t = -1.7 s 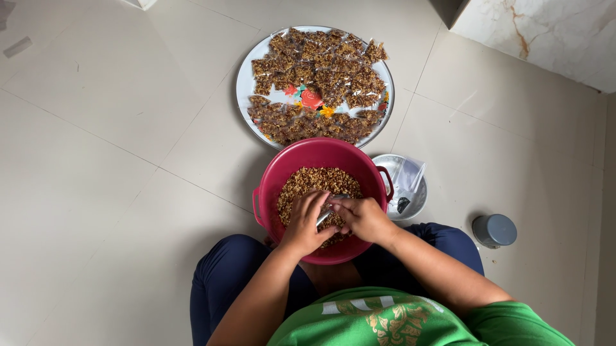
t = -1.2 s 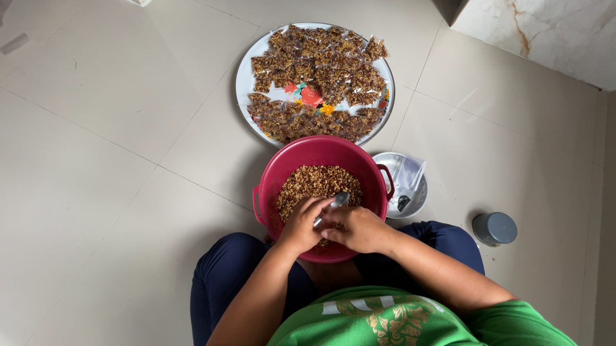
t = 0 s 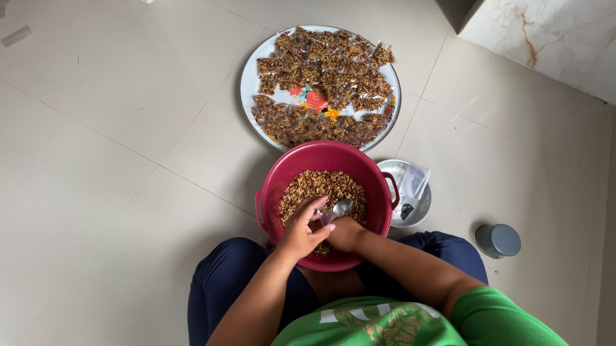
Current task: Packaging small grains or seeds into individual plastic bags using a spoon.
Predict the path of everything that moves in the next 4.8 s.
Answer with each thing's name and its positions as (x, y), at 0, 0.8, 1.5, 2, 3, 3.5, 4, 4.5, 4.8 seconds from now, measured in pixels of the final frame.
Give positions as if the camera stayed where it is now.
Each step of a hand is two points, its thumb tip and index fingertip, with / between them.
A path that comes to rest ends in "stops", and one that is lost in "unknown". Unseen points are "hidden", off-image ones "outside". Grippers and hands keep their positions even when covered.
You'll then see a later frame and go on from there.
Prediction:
metal spoon: (345, 209) (345, 209) (353, 201) (358, 196) (343, 205) (373, 182) (376, 187) stops
right hand: (332, 229)/(335, 229) (329, 216)/(332, 212) (331, 218)/(337, 206) (342, 206)/(346, 185) (342, 202)/(337, 209) (390, 167)/(380, 173) (394, 168)/(385, 175) (391, 169)/(381, 177) (385, 172)/(376, 180)

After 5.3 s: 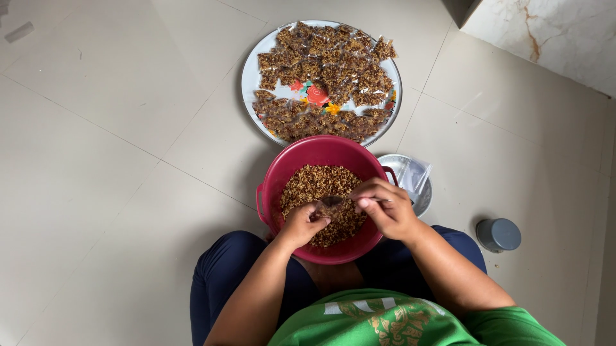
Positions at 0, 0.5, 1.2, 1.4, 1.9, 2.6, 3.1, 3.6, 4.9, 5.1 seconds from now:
metal spoon: (352, 198) (351, 192) (348, 198) (366, 181) (385, 170) (382, 169) (360, 185) (365, 174) (368, 178) (381, 166)
left hand: (327, 222)/(326, 211) (322, 212)/(322, 198) (319, 210)/(317, 197) (327, 217)/(327, 206) (331, 219)/(333, 206) (332, 220)/(334, 205) (334, 224)/(333, 205) (327, 214)/(327, 201) (328, 216)/(328, 204) (330, 218)/(331, 205)
right hand: (364, 195)/(357, 200) (361, 180)/(354, 183) (356, 184)/(354, 188) (383, 166)/(381, 169) (405, 147)/(407, 147) (397, 151)/(399, 149) (364, 179)/(365, 169) (385, 161)/(381, 163) (387, 161)/(384, 163) (404, 146)/(401, 147)

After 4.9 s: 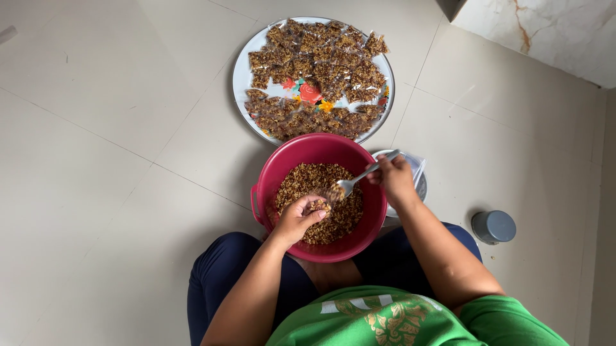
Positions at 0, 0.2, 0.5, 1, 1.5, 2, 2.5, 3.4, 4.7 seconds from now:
metal spoon: (364, 174) (376, 162) (370, 163) (368, 165) (370, 175) (347, 209) (348, 215) (349, 225) (349, 225)
small clear plastic bag: (321, 204) (325, 204) (325, 206) (325, 206) (318, 205) (320, 203) (329, 213) (340, 209) (336, 212)
left hand: (324, 214)/(324, 201) (327, 215)/(327, 202) (330, 219)/(329, 203) (332, 222)/(329, 204) (327, 212)/(327, 196) (317, 202)/(321, 197) (330, 212)/(333, 207) (335, 216)/(330, 222) (329, 212)/(330, 208)
right hand: (382, 156)/(379, 159) (399, 141)/(396, 143) (390, 143)/(388, 144) (382, 148)/(380, 149) (387, 171)/(388, 167) (357, 228)/(353, 223) (330, 217)/(334, 207) (344, 200)/(343, 200) (339, 214)/(332, 210)

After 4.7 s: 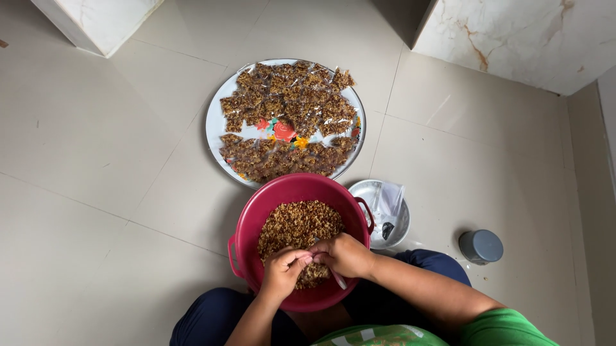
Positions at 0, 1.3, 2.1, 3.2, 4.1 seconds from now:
small clear plastic bag: (316, 259) (333, 145) stops
small clear plastic bag: hidden hidden (394, 196) (411, 192) (312, 276)
left hand: (309, 259)/(310, 255) (298, 246)/(300, 243) (299, 249)/(301, 242) (300, 249)/(301, 244) (309, 254)/(307, 249)
right hand: (319, 260)/(312, 257) (354, 149)/(339, 137) (401, 199)/(408, 187) (417, 203)/(420, 192) (317, 264)/(314, 259)

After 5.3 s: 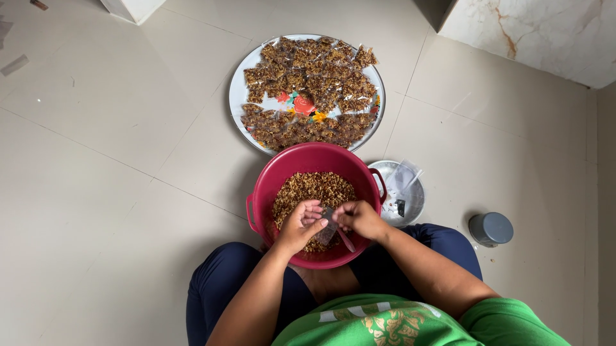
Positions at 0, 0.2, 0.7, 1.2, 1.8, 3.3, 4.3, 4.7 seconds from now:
metal spoon: (343, 235) (343, 235) (343, 235) (343, 235) (343, 235) (343, 235) (337, 207) (337, 208)
small clear plastic bag: (325, 228) (325, 242) (325, 241) (334, 237) (308, 240) (319, 224) (314, 216) (314, 216)
left hand: (327, 221)/(319, 203) (329, 229)/(326, 214) (322, 219)/(324, 216) (326, 222)/(327, 224) (325, 222)/(323, 225) (328, 233)/(323, 209) (323, 227)/(316, 203) (322, 227)/(315, 203)
right hand: (335, 218)/(335, 220) (333, 232)/(334, 233) (332, 220)/(326, 215) (334, 222)/(341, 221) (336, 229)/(326, 224) (336, 219)/(332, 216) (334, 205)/(333, 207) (333, 208)/(332, 210)

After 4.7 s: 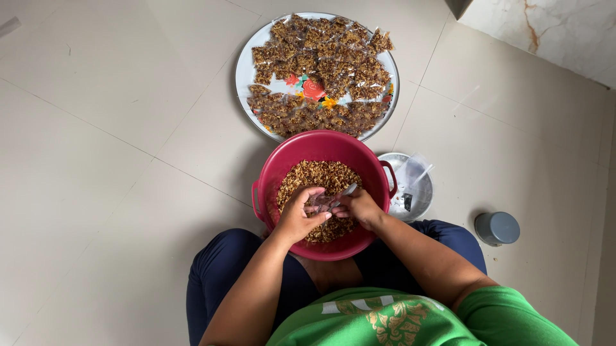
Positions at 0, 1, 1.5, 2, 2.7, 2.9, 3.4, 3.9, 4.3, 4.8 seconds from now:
metal spoon: (342, 197) (373, 177) (374, 178) (373, 180) (366, 185) (361, 188) (362, 172) (347, 195) (336, 205) (382, 159)
left hand: (328, 215)/(322, 191) (328, 215)/(321, 189) (328, 215)/(320, 188) (328, 216)/(321, 190) (332, 221)/(320, 195) (333, 224)/(324, 198) (328, 218)/(320, 205) (322, 219)/(325, 203) (320, 210)/(322, 196) (325, 211)/(326, 198)
right hand: (339, 196)/(337, 199) (385, 164)/(380, 165) (384, 167)/(379, 170) (380, 170)/(375, 171) (371, 177)/(366, 178) (367, 182)/(363, 181) (379, 166)/(374, 166) (346, 193)/(345, 196) (341, 198)/(340, 200) (397, 149)/(398, 148)

